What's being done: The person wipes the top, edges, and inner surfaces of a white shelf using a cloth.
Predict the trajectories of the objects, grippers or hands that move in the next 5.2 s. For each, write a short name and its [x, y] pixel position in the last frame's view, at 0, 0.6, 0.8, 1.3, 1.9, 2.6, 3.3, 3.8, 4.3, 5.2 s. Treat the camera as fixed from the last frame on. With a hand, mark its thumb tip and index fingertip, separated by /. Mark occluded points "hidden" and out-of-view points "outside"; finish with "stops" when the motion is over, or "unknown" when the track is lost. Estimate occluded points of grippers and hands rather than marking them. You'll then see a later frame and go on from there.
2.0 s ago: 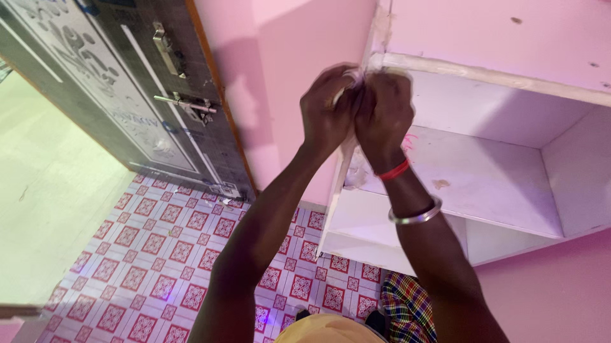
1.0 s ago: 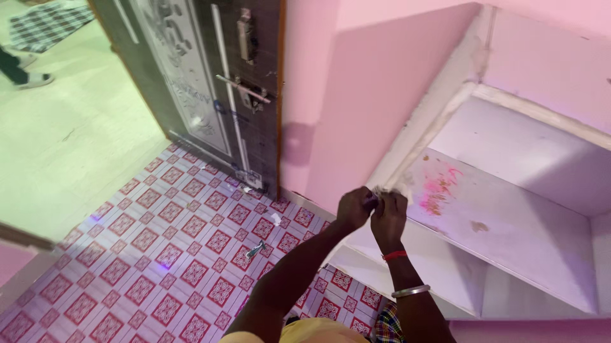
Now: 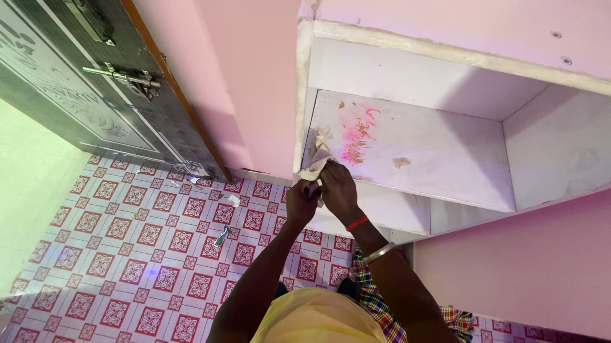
off-white wiping cloth: [316, 166] [326, 163] [334, 152] [340, 150] [344, 151] [329, 162] [348, 156] [376, 124] [363, 150] [362, 160]
left hand: [320, 188]/[314, 183] [317, 180]/[312, 173] [316, 173]/[315, 163] [339, 190]/[331, 168] [333, 180]/[331, 164] [365, 189]/[365, 168] [344, 184]/[346, 176] [334, 126]/[343, 117] [332, 174]/[336, 164] [353, 174]/[343, 159]
right hand: [323, 181]/[319, 173] [350, 148]/[349, 142] [359, 133]/[359, 125] [340, 169]/[343, 159] [335, 165]/[339, 144] [368, 174]/[368, 156] [375, 168]/[372, 162] [416, 117]/[413, 111] [357, 180]/[362, 165] [363, 164]/[372, 162]

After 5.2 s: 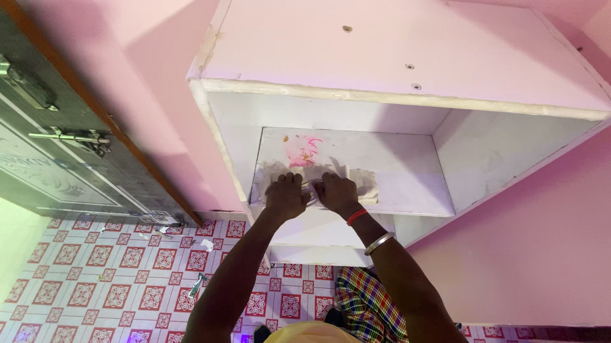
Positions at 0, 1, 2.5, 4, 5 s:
off-white wiping cloth: [315, 181] [392, 185] [421, 182] [299, 162] [355, 183]
left hand: [308, 196]/[297, 184] [389, 203]/[389, 183] [413, 195]/[396, 174] [315, 174]/[288, 156] [316, 199]/[318, 183]
right hand: [317, 185]/[326, 182] [395, 182]/[403, 185] [408, 197]/[433, 174] [291, 162]/[289, 141] [326, 201]/[337, 177]

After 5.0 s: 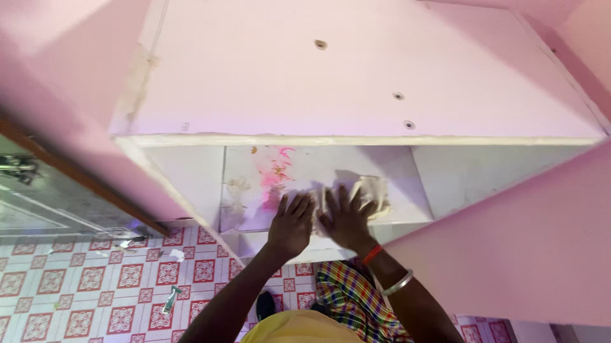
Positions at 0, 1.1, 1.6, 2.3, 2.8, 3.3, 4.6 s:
off-white wiping cloth: [349, 198] [246, 172] [239, 159] [366, 157] [391, 163] [400, 203] [229, 172]
left hand: [310, 220]/[311, 202] [275, 229]/[243, 199] [263, 168]/[238, 156] [376, 163]/[364, 150] [402, 181]/[392, 163] [413, 256]/[393, 218] [265, 217]/[223, 197]
right hand: [319, 217]/[329, 190] [248, 202]/[240, 181] [247, 161]/[246, 154] [368, 152]/[375, 145] [390, 168]/[402, 157] [393, 219]/[398, 204] [226, 185]/[217, 170]

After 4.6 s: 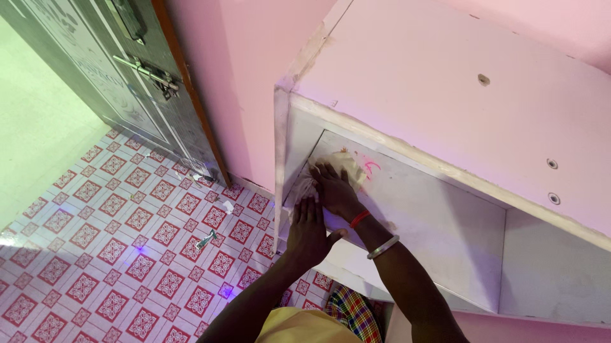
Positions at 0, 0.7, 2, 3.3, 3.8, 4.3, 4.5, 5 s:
off-white wiping cloth: [327, 175] [321, 139] hidden [387, 221] [332, 173] [323, 169] [325, 158] [393, 183]
left hand: [345, 233]/[315, 196] [348, 177]/[319, 142] [476, 219]/[484, 198] [397, 273]/[387, 228] [343, 214]/[321, 181] [344, 224]/[318, 184] [347, 207]/[322, 169] [400, 232]/[390, 187]
right hand: [315, 185]/[312, 168] [322, 143]/[320, 128] [459, 210]/[463, 206] [388, 238]/[402, 222] [327, 190]/[330, 171] [320, 190]/[319, 172] [323, 176]/[321, 155] [389, 192]/[400, 173]

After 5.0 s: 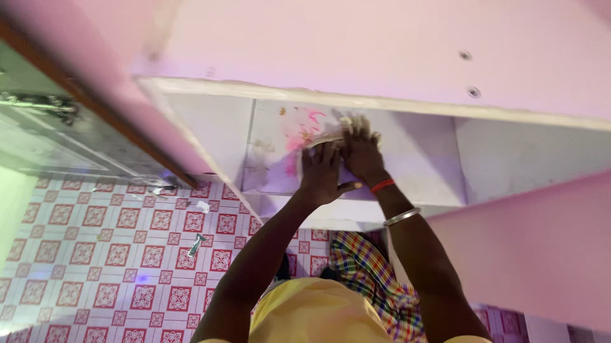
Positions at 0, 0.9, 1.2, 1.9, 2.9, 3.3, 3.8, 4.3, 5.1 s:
off-white wiping cloth: [340, 140] [374, 191] [424, 191] [377, 187] [224, 186] [226, 180] [226, 177] [230, 178] [236, 190]
left hand: [360, 186]/[337, 147] [370, 214]/[374, 196] [417, 206]/[429, 197] [372, 204]/[376, 195] [215, 194]/[214, 187] [217, 192]/[218, 184] [213, 191]/[211, 180] [219, 190]/[217, 182] [226, 198]/[224, 192]
right hand: [342, 148]/[346, 126] [385, 204]/[385, 188] [440, 204]/[442, 192] [391, 200]/[394, 188] [229, 198]/[226, 189] [223, 191]/[222, 181] [221, 189]/[219, 179] [227, 190]/[222, 181] [240, 202]/[236, 193]

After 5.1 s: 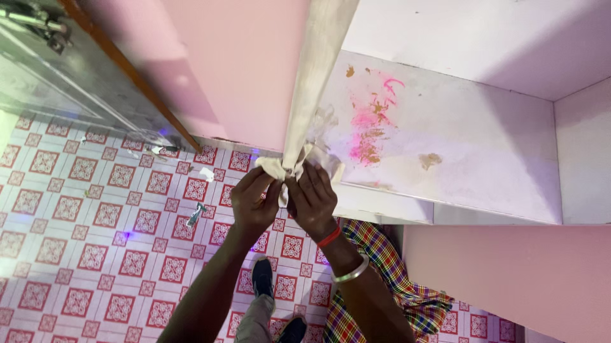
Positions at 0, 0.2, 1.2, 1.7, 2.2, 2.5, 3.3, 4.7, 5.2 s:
off-white wiping cloth: [291, 168] [291, 162] [301, 169] [317, 157] [330, 147] [337, 142] [327, 170] [298, 129] [350, 113]
left hand: [279, 177]/[279, 168] [276, 173]/[280, 165] [271, 186]/[273, 187] unknown

